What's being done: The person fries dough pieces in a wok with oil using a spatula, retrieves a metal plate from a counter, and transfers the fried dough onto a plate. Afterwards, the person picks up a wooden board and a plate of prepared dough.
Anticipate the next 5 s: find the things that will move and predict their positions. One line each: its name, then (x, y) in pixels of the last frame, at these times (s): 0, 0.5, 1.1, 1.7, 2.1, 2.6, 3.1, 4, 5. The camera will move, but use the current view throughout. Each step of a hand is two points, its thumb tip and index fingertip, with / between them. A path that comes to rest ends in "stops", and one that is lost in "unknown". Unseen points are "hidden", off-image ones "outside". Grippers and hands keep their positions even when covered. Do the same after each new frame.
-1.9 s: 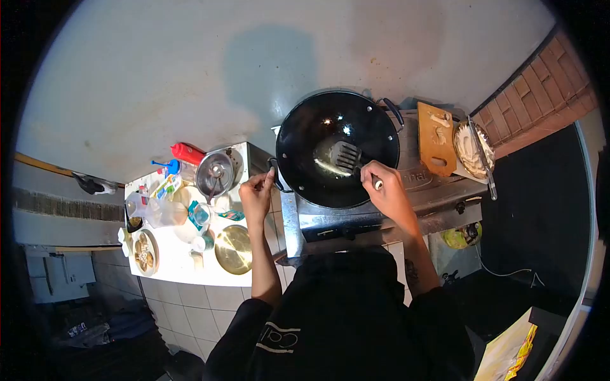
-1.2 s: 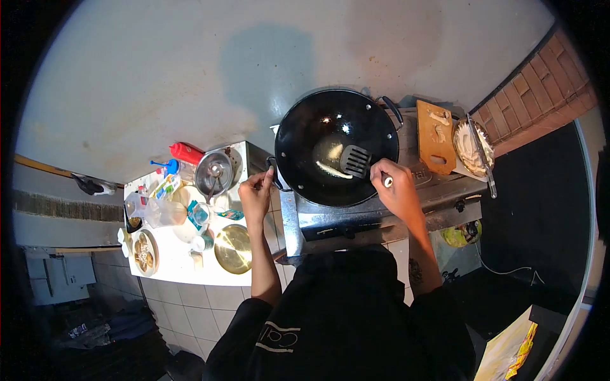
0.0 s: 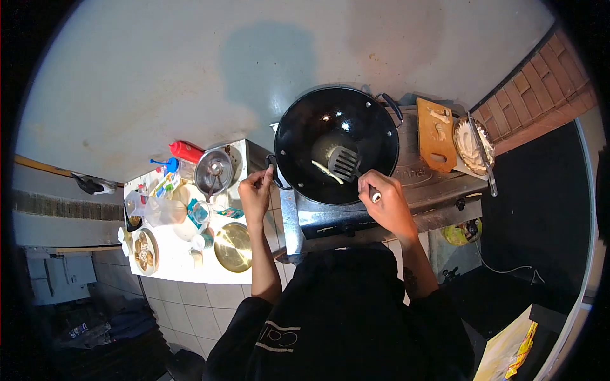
black slotted spatula: (354, 172) (352, 175) (353, 160) (359, 163) (357, 165) (360, 168) (361, 168) (339, 172) (338, 174)
thin strip of dough: (328, 171) (325, 170) (341, 160) (329, 160) stops
right hand: (363, 186)/(367, 186) (358, 192)/(363, 191) (360, 177)/(363, 175) (370, 173)/(373, 175) (364, 171)/(368, 172) (369, 161)/(371, 172) (370, 159)/(373, 172) (358, 169)/(355, 174) (347, 174)/(346, 179)

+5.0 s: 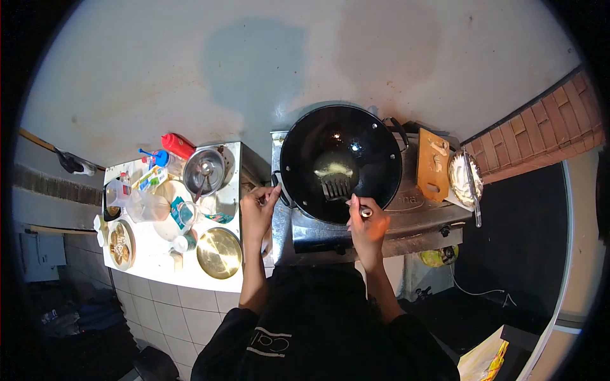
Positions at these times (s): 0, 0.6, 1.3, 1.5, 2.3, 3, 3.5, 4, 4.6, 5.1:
black slotted spatula: (346, 195) (347, 193) (360, 195) (353, 188) (376, 187) (360, 193) (355, 198) (363, 191) (355, 194) (356, 189)
thin strip of dough: (331, 172) (331, 172) (331, 172) (331, 172) (351, 167) (326, 178) (327, 183) (328, 182) (323, 181) (323, 182)
right hand: (355, 197)/(352, 201) (362, 184)/(363, 197) (374, 181)/(373, 194) (369, 180)/(365, 192) (388, 200)/(385, 201) (362, 225)/(363, 221) (357, 230)/(360, 225) (369, 207)/(370, 205) stops

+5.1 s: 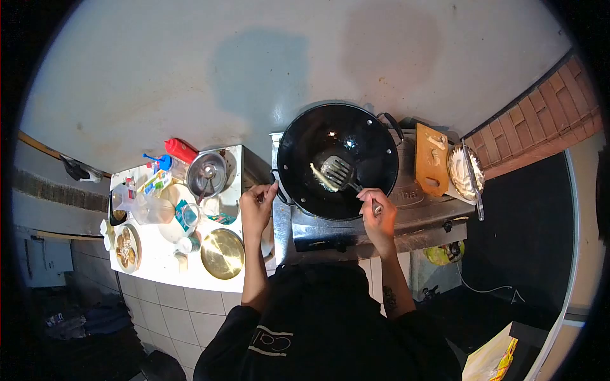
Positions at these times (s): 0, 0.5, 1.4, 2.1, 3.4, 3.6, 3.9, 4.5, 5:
black slotted spatula: (352, 184) (347, 187) (354, 186) (359, 182) (342, 184) (341, 184) (338, 186) (334, 184) (326, 188)
thin strip of dough: (321, 179) (316, 184) (324, 177) (325, 176) (313, 178) (313, 179) (310, 178) (308, 177) (309, 182)
right hand: (365, 196)/(365, 196) (362, 202)/(361, 202) (362, 205)/(364, 203) (366, 197)/(368, 194) (347, 207)/(350, 205) (345, 209)/(348, 205) (340, 213)/(343, 209) (335, 215)/(336, 210) (328, 223)/(328, 219)

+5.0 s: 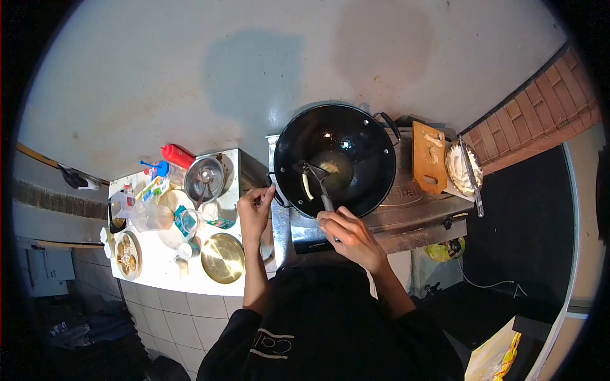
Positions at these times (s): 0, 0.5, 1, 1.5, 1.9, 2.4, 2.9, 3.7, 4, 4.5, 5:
black slotted spatula: (323, 190) (346, 183) (348, 186) (354, 174) (344, 174) (359, 175) (376, 186) (372, 189) stops
thin strip of dough: (306, 185) (321, 179) stops
left hand: (274, 186)/(268, 190) (274, 186)/(269, 190) (273, 187)/(269, 190) (267, 188)/(264, 190) (258, 220)/(257, 221) (293, 264)/(290, 266) (294, 205)/(289, 207) (303, 197)/(302, 197) (354, 228)/(348, 228) (426, 323)/(421, 317) (422, 374)/(420, 370)
right hand: (327, 226)/(327, 222) (345, 217)/(345, 210) (356, 203)/(355, 202) (373, 187)/(370, 188) (367, 181)/(363, 182) (385, 181)/(381, 181) (401, 191)/(399, 191) (409, 194)/(409, 190) (412, 232)/(415, 225) (439, 348)/(437, 342) outside

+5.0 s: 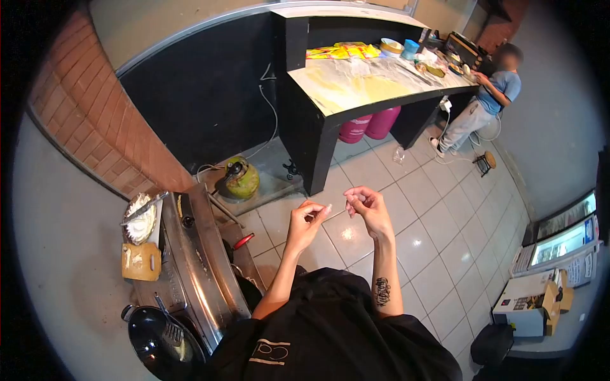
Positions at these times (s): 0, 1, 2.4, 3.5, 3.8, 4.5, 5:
black slotted spatula: (168, 321) (168, 321) (168, 321) (149, 343) (157, 349) (166, 346) (165, 348)
left hand: (330, 207)/(328, 209) (329, 219)/(328, 232) (238, 217)/(239, 220) outside stops
right hand: (348, 194)/(346, 193) (348, 219)/(345, 222) (240, 202)/(238, 205) (148, 337)/(142, 337) (157, 345)/(151, 346) (155, 333)/(155, 333) (161, 339)/(157, 339)

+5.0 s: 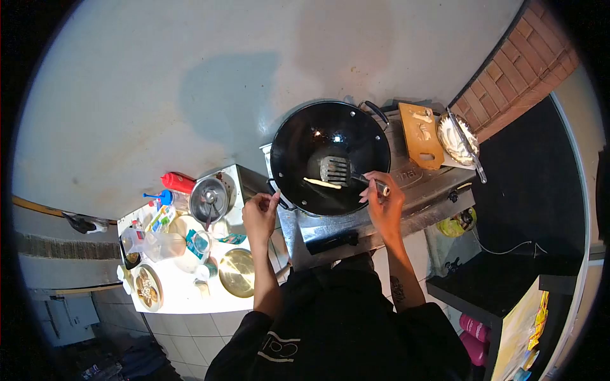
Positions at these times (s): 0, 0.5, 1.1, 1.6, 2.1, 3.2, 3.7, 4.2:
black slotted spatula: (351, 175) (349, 182) (350, 178) (347, 184) (346, 190) (347, 174) (354, 172) (346, 179)
thin strip of dough: (322, 183) (321, 183) (321, 183) (316, 190) (317, 179) (318, 178) (323, 169) (327, 171)
right hand: (370, 180)/(369, 173) (369, 192)/(366, 186) (367, 178)/(367, 173) (365, 187)/(365, 181) (361, 202)/(363, 193) (365, 170)/(364, 168) (376, 167)/(375, 166) (342, 194)/(347, 188)

